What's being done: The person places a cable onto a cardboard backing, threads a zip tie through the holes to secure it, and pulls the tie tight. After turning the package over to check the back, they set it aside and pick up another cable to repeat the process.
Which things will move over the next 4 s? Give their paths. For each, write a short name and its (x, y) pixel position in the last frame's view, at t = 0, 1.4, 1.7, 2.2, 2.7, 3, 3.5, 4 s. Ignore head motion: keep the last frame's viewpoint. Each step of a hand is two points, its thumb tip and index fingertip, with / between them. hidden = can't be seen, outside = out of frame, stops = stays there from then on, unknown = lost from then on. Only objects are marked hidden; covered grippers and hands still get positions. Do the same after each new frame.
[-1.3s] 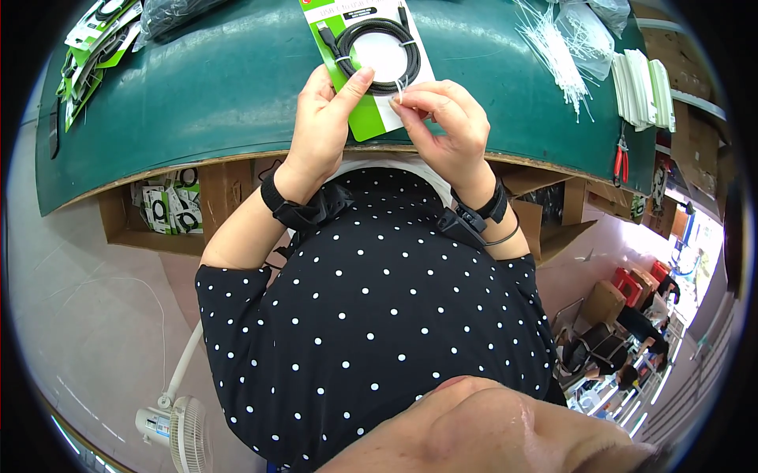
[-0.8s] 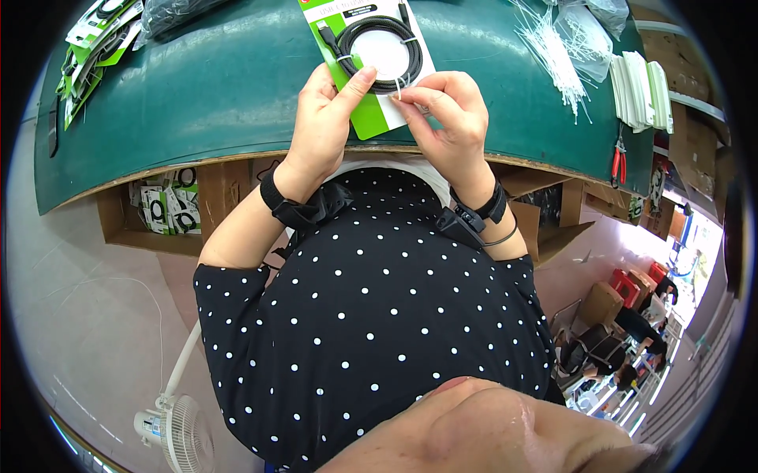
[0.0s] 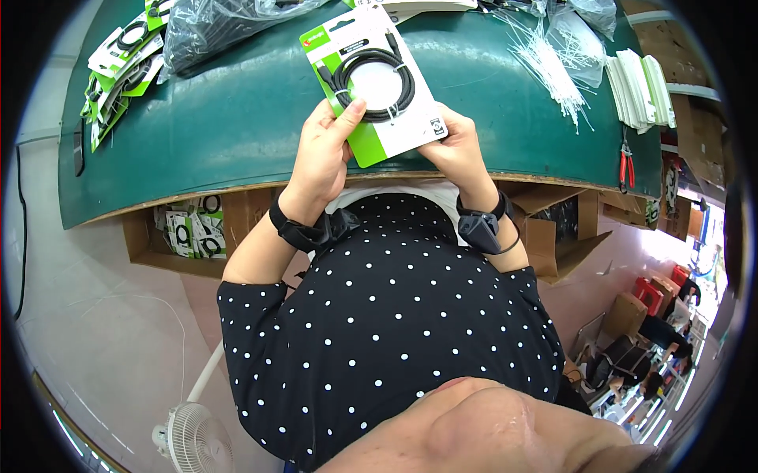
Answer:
green and white card with coiled black cable: (372, 85) (333, 76) (338, 86) (360, 110) (333, 108) (324, 119) (212, 71) (128, 35)
left hand: (360, 100)/(369, 92) (321, 98)/(331, 86) (334, 117)/(337, 101) (355, 123)/(353, 101) (331, 123)/(331, 104) (318, 133)/(323, 110) (199, 84)/(197, 77) (106, 48)/(102, 52)
right hand: (404, 137)/(403, 112) (394, 143)/(393, 136) (413, 122)/(412, 100) (380, 116)/(394, 74) (360, 97)/(369, 56) (335, 111)/(319, 94) (344, 74)/(339, 45) (409, 83)/(410, 64)

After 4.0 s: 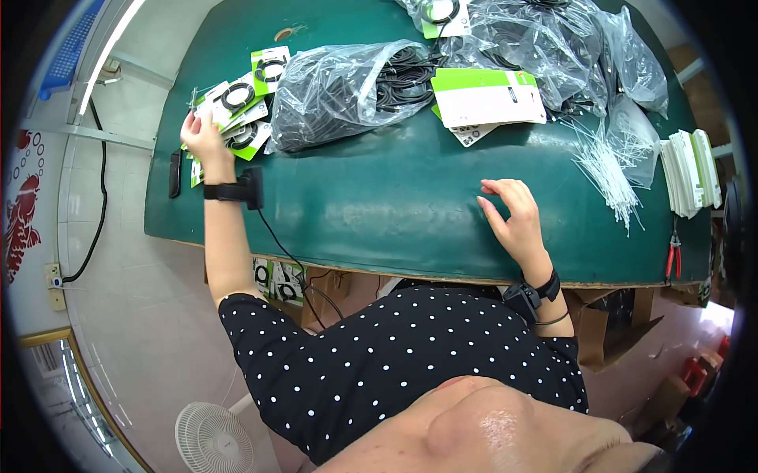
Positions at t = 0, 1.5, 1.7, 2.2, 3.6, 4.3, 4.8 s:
coiled black USB cable: hidden (446, 202) (442, 209) (431, 222) (460, 186) (460, 190) (462, 199)
left hand: (212, 104)/(207, 104) (425, 233)/(426, 220) (422, 228)/(424, 217) (430, 222)/(438, 235) (401, 196)/(421, 158) (376, 191)/(418, 163) (386, 187)/(427, 178)
right hand: (485, 200)/(487, 184) (477, 215)/(462, 207) (470, 219)/(456, 212) (433, 216)/(439, 218) (520, 182)/(494, 172) (539, 189)/(513, 195) (528, 183)/(514, 201)

